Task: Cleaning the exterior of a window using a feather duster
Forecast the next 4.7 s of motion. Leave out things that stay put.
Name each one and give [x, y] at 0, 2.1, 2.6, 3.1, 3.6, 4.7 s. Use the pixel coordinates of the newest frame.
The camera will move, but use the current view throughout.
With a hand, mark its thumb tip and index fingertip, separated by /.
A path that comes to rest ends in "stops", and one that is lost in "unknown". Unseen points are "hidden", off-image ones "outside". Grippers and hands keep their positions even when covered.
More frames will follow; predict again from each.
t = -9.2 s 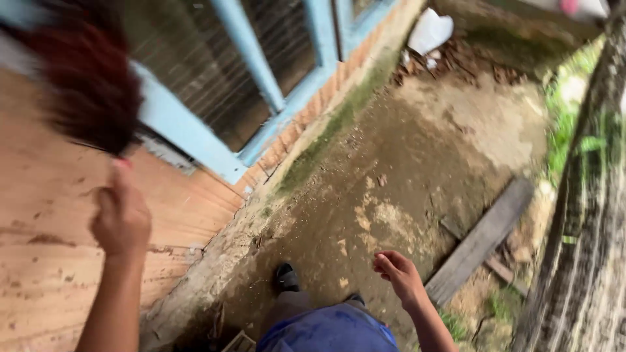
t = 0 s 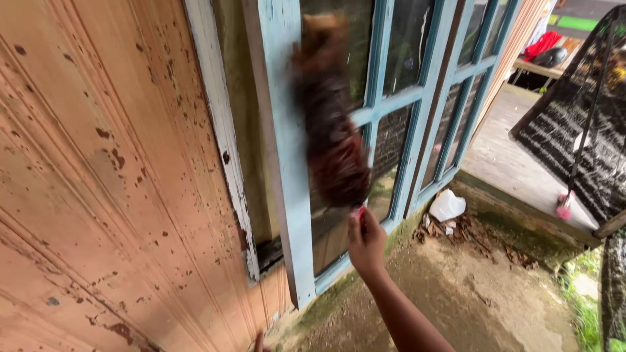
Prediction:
brown feather duster with red handle: [335, 142] [417, 50] [339, 91] [352, 196] [362, 297] [397, 345]
right hand: [355, 216]/[350, 223] [414, 57]/[413, 58] [383, 140]/[386, 127] [359, 266]/[355, 267] outside outside

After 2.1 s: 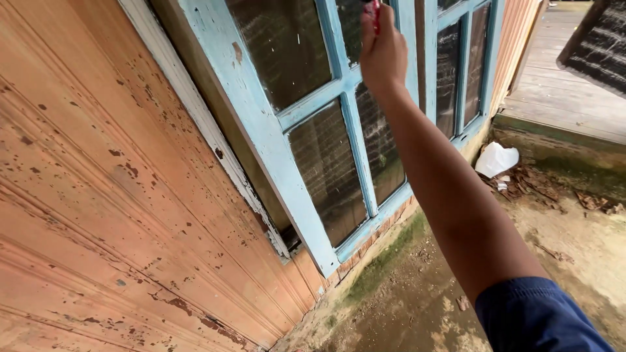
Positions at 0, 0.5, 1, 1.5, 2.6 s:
brown feather duster with red handle: [371, 10] [310, 71] [357, 168] [391, 262] [433, 303]
right hand: [368, 19]/[370, 19] [362, 107]/[365, 94] [374, 232]/[371, 234] [411, 328]/[402, 331] outside/[464, 330]

